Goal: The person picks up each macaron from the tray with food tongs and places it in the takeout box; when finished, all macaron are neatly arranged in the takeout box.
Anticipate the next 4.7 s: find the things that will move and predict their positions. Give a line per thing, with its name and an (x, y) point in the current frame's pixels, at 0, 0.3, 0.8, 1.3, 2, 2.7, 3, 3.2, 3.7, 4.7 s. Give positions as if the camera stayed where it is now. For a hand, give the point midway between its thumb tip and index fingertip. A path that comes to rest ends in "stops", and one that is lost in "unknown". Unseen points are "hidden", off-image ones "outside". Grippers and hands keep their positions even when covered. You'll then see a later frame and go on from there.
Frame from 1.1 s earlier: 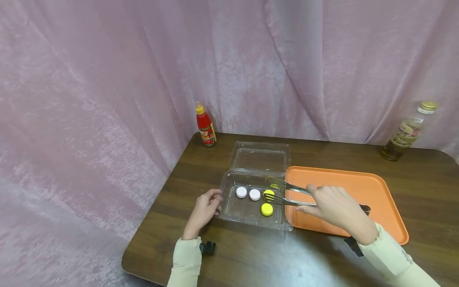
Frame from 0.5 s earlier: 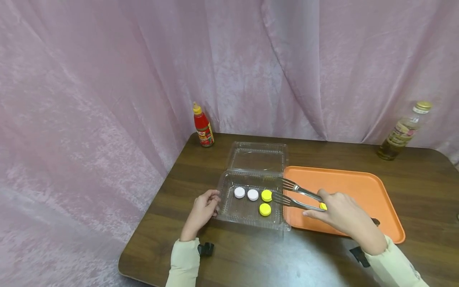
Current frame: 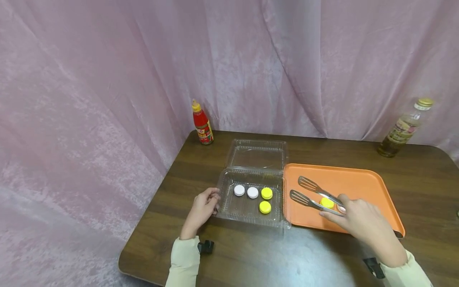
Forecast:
metal food tongs: (334, 206) (350, 214) (365, 224) (364, 224) (357, 220) (336, 204) (325, 202) (315, 200) (292, 199) (274, 201)
yellow macaron: (327, 203) (327, 203) (327, 203) (327, 203) (321, 204) (303, 191) (290, 191) (282, 192) (261, 197) (251, 204)
right hand: (327, 210) (342, 218) (356, 224) (354, 224) (351, 226) (335, 212) (323, 210) (314, 208) (293, 207) (276, 208)

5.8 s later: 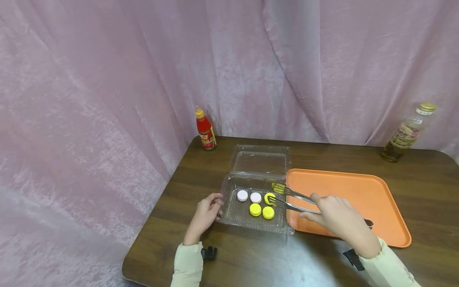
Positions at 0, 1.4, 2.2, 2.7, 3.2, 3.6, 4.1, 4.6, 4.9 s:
metal food tongs: (307, 205) (379, 227) (388, 238) (382, 233) (369, 220) (353, 209) (328, 198) (310, 196) (298, 197)
pale pink macaron: (348, 212) (348, 212) (351, 212) (344, 207) (331, 195) (316, 190) (293, 184) (276, 185) (264, 187)
right hand: (305, 212) (372, 225) (379, 240) (374, 232) (362, 221) (348, 214) (326, 204) (310, 203) (297, 202)

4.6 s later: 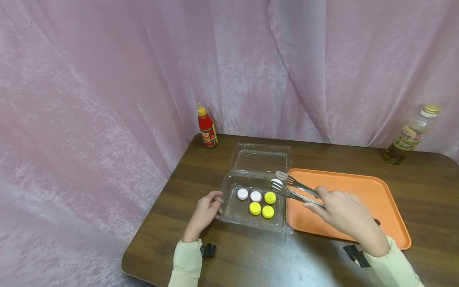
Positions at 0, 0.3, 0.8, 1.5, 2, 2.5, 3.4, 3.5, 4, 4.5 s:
metal food tongs: (311, 196) (298, 197) (275, 201) (265, 207) (263, 207) (271, 199) (311, 178) (317, 177) (338, 174) (367, 184)
pale pink macaron: (276, 185) (264, 187) (245, 195) (241, 207) stops
right hand: (310, 203) (297, 203) (275, 204) (264, 212) (264, 210) (271, 201) (307, 182) (311, 179) (333, 175) (359, 185)

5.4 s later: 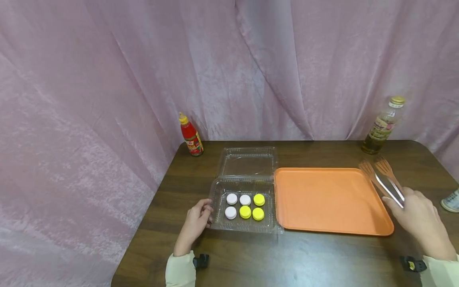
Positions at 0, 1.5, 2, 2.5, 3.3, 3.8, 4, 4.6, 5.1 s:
metal food tongs: (394, 194) (419, 209) (418, 211) (417, 212) (425, 223) stops
right hand: (390, 195) (419, 215) unknown

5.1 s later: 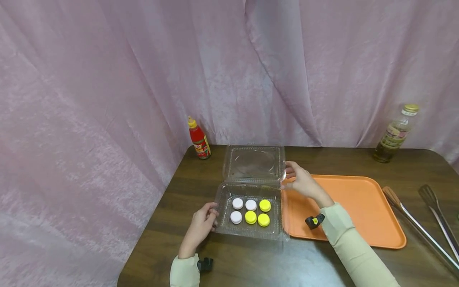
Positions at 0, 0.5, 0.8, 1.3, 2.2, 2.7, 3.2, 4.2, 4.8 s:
clear plastic takeout box: (252, 195) (252, 191) (252, 192) (252, 195) (250, 204) (250, 206) (250, 207) (250, 208) (250, 204)
left hand: (215, 208) (215, 208) (214, 208) (215, 208) (215, 208) (213, 207) (206, 210) (210, 220) (211, 215)
right hand: (280, 173) (285, 163) (285, 162) (285, 165) (287, 196) (283, 216) (283, 223) (282, 237) (283, 235)

